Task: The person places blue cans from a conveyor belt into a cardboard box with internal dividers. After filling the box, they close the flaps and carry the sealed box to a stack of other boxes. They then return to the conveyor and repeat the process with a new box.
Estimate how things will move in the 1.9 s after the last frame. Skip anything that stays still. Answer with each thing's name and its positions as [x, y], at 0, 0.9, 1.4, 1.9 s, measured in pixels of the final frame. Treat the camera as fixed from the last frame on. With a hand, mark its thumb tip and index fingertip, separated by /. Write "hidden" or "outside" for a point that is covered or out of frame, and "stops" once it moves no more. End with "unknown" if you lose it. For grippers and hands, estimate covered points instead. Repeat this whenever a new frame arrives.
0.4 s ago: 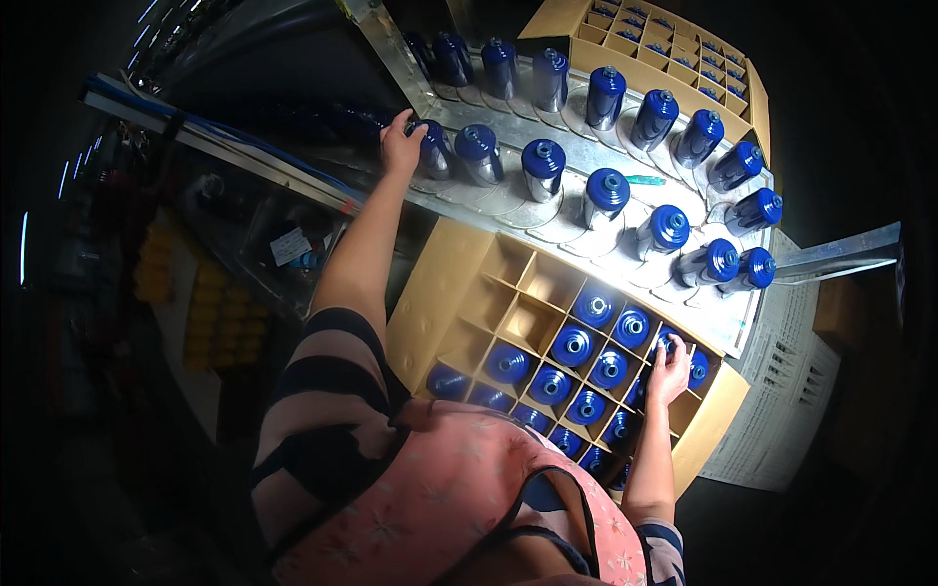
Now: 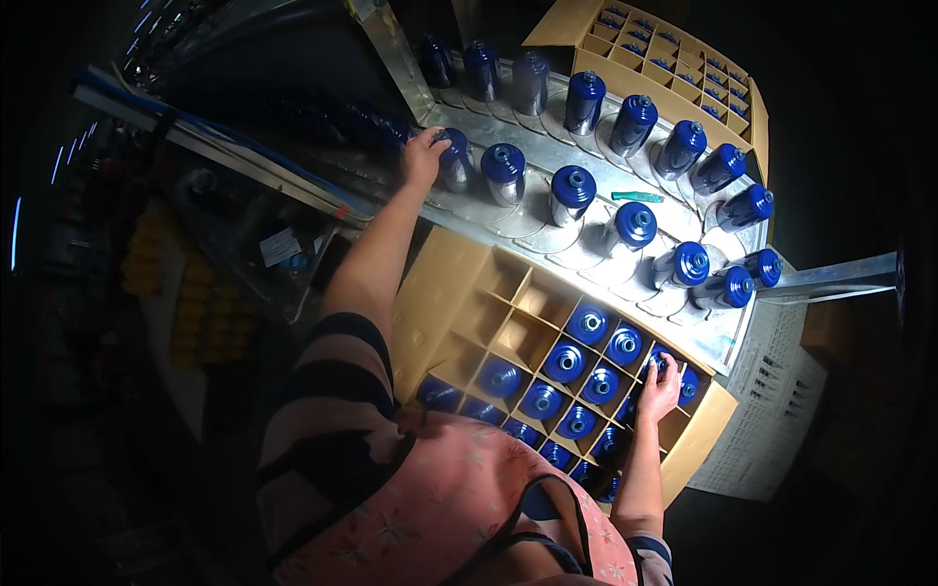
blue bottle-shaped can: [453, 158] [419, 140] [458, 167] [441, 150]
left hand: [448, 142]/[442, 131] [418, 126]/[406, 115] [460, 171]/[447, 150] [447, 300]/[430, 275]
right hand: [654, 363]/[665, 355] [662, 382]/[672, 373] [658, 387]/[669, 379] [633, 335]/[644, 330]

